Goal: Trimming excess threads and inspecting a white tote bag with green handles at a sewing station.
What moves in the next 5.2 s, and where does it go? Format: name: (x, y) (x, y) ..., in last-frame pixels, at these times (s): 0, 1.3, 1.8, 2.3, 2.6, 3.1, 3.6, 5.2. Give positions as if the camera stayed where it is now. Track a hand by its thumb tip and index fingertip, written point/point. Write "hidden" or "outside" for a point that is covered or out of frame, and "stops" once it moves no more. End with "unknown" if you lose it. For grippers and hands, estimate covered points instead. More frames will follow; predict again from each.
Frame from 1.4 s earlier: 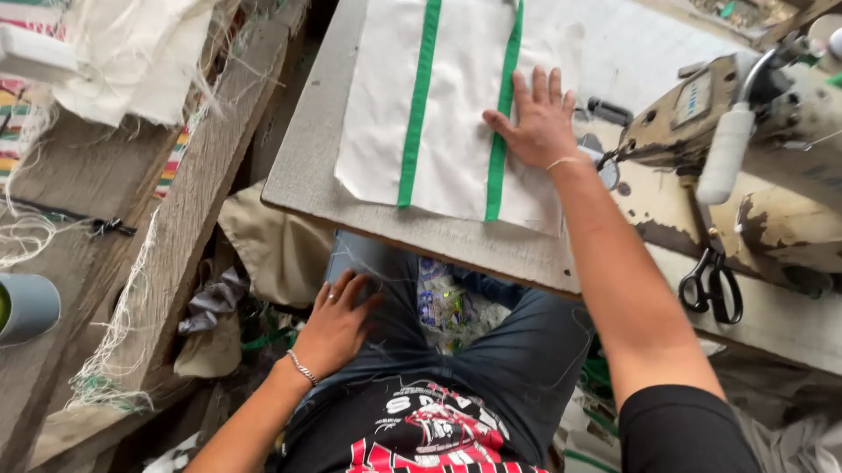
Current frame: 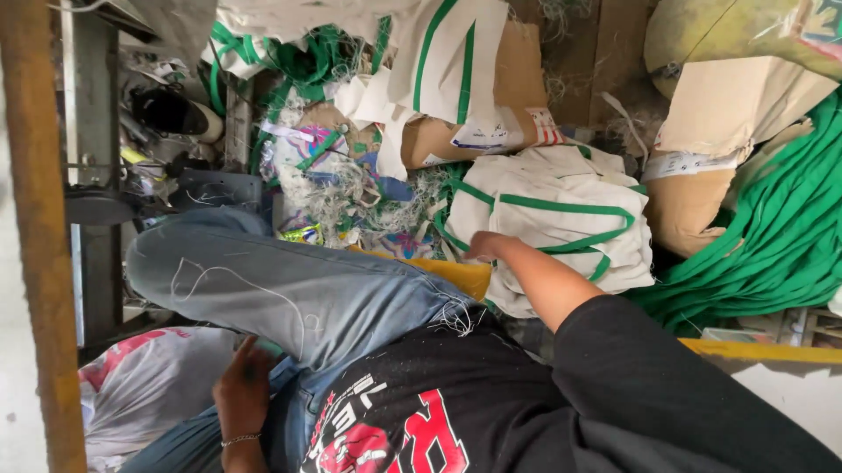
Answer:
white tote bag panel with green handle: (447, 59) (447, 59) (447, 36) outside (454, 75) (426, 77) (445, 102) hidden
left hand: (266, 359)/(255, 339) (262, 372)/(258, 365) (263, 365)/(258, 358) (267, 359)/(259, 349) (266, 368)/(259, 359) (264, 365)/(258, 356) (279, 367)/(271, 355) (474, 373)/(477, 366)
right hand: (458, 258)/(480, 259) (475, 184)/(484, 189) (484, 70)/(473, 62) outside (461, 114)/(464, 126) (417, 116)/(425, 118) (429, 203)/(444, 199) (80, 339)/(64, 325)

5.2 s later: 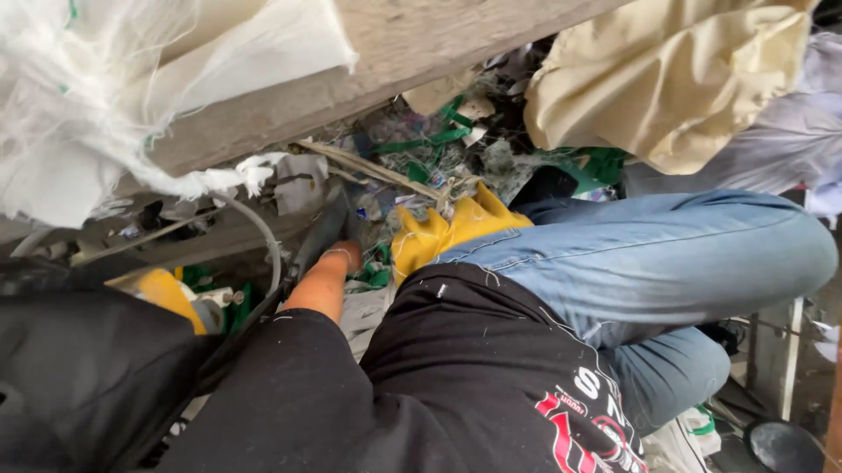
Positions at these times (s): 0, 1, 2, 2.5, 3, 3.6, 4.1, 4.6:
left hand: (361, 256)/(358, 251) (532, 261)/(497, 245) outside unknown
right hand: (797, 334)/(810, 361) outside outside outside outside outside outside outside

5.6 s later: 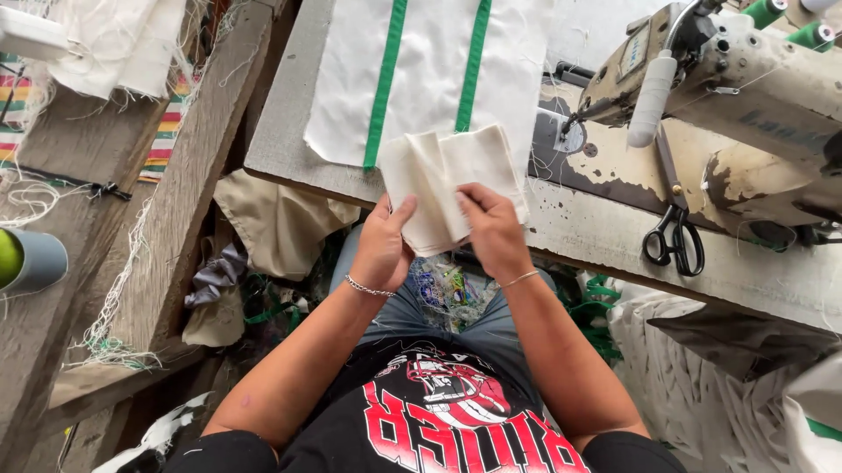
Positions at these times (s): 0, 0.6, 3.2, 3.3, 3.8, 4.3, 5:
white tote bag panel with green handle: (429, 72) (429, 72) (429, 72) (429, 72) (384, 71) (390, 57) (405, 60)
stack of small white fabric pieces: (450, 187) (450, 193) outside outside hidden hidden hidden
small white fabric square: hidden hidden (553, 186) (557, 187) (548, 195) (540, 192) (531, 219)
left hand: (411, 197)/(412, 185) (446, 215)/(411, 180) (330, 223)/(344, 200) (432, 199)/(444, 175) (426, 150)/(436, 114) (427, 147)/(430, 113) (422, 127)/(441, 95)
right hand: (462, 198)/(455, 194) (492, 178)/(481, 180) (575, 195)/(609, 173) (586, 188)/(605, 179) (592, 197)/(596, 203) (593, 186)/(598, 183) (588, 238)/(589, 217)

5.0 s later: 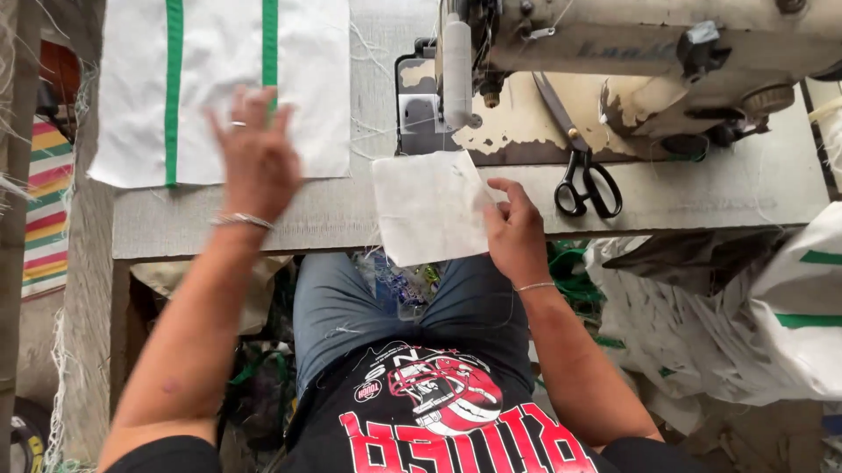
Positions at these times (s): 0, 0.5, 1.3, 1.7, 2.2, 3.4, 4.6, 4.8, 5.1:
small white fabric square: (432, 208) (430, 207) (411, 224) (421, 212) (428, 220) stops
left hand: (287, 150)/(293, 112) (431, 231)/(420, 182) (401, 245)/(400, 198) (379, 200)/(395, 172) (422, 186)/(439, 156) (416, 174)/(413, 171) (403, 183)/(403, 193) (395, 182)/(398, 194) (401, 188)/(401, 191)
right hand: (492, 209)/(488, 187) (445, 214)/(444, 171) (444, 167)/(439, 147) (432, 234)/(431, 194) (463, 187)/(465, 179) (466, 186)/(471, 170) (475, 196)/(472, 197) stops

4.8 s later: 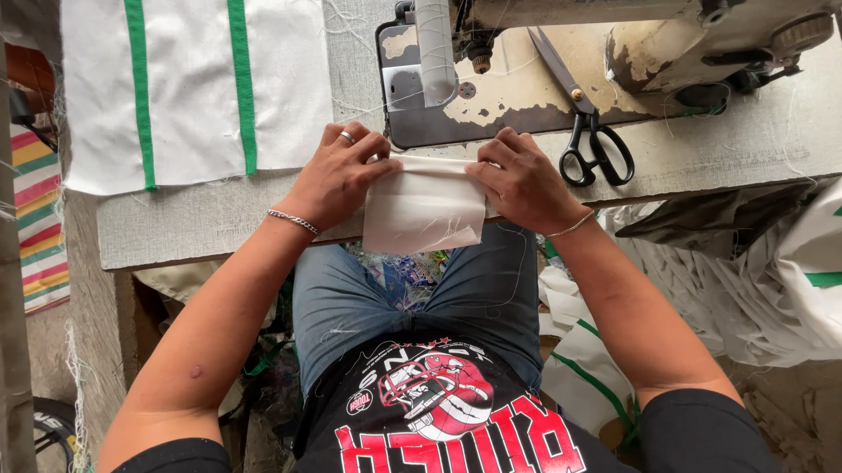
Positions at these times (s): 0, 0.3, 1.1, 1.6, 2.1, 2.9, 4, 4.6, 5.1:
small white fabric square: (424, 204) (423, 203) (415, 199) (413, 198) (411, 185) (396, 159) (400, 148) (398, 141) (398, 142)
left hand: (382, 161)/(386, 174) (389, 167)/(389, 170) (382, 151)/(387, 160) (435, 186)/(429, 155) (446, 200)/(446, 160) (431, 178)/(438, 137) (434, 164)/(439, 122) (433, 160)/(438, 118) (427, 212)/(442, 186)
right hand: (472, 171)/(470, 172) (472, 173)/(471, 174) (474, 180)/(470, 184) (457, 247)/(458, 231) (448, 195)/(441, 155) (459, 85)/(460, 75) (432, 122)/(435, 108) (435, 117)/(433, 100) (453, 198)/(445, 183)

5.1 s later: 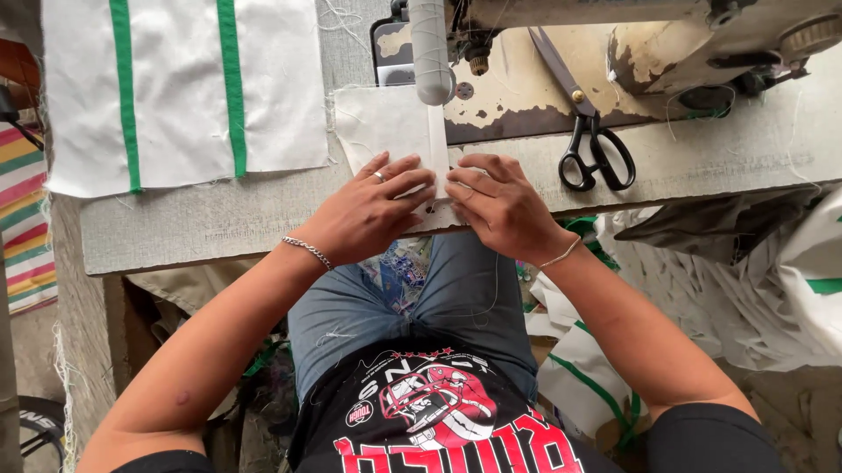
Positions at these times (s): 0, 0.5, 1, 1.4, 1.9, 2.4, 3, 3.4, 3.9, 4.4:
left hand: (423, 217)/(437, 191) (422, 231)/(436, 193) (425, 236)/(437, 199) (418, 229)/(428, 196) (422, 236)/(433, 197) (428, 237)/(442, 195) (436, 220)/(436, 168) (431, 248)/(437, 200) (421, 245)/(434, 193) (428, 258)/(444, 200)
right hand: (450, 203)/(440, 188) (444, 218)/(441, 192) (451, 211)/(443, 191) (429, 199)/(445, 190) (449, 191)/(456, 199) (477, 210)/(465, 207) (439, 209)/(429, 175) (445, 223)/(443, 189) (446, 221)/(446, 189) (444, 212)/(438, 187)

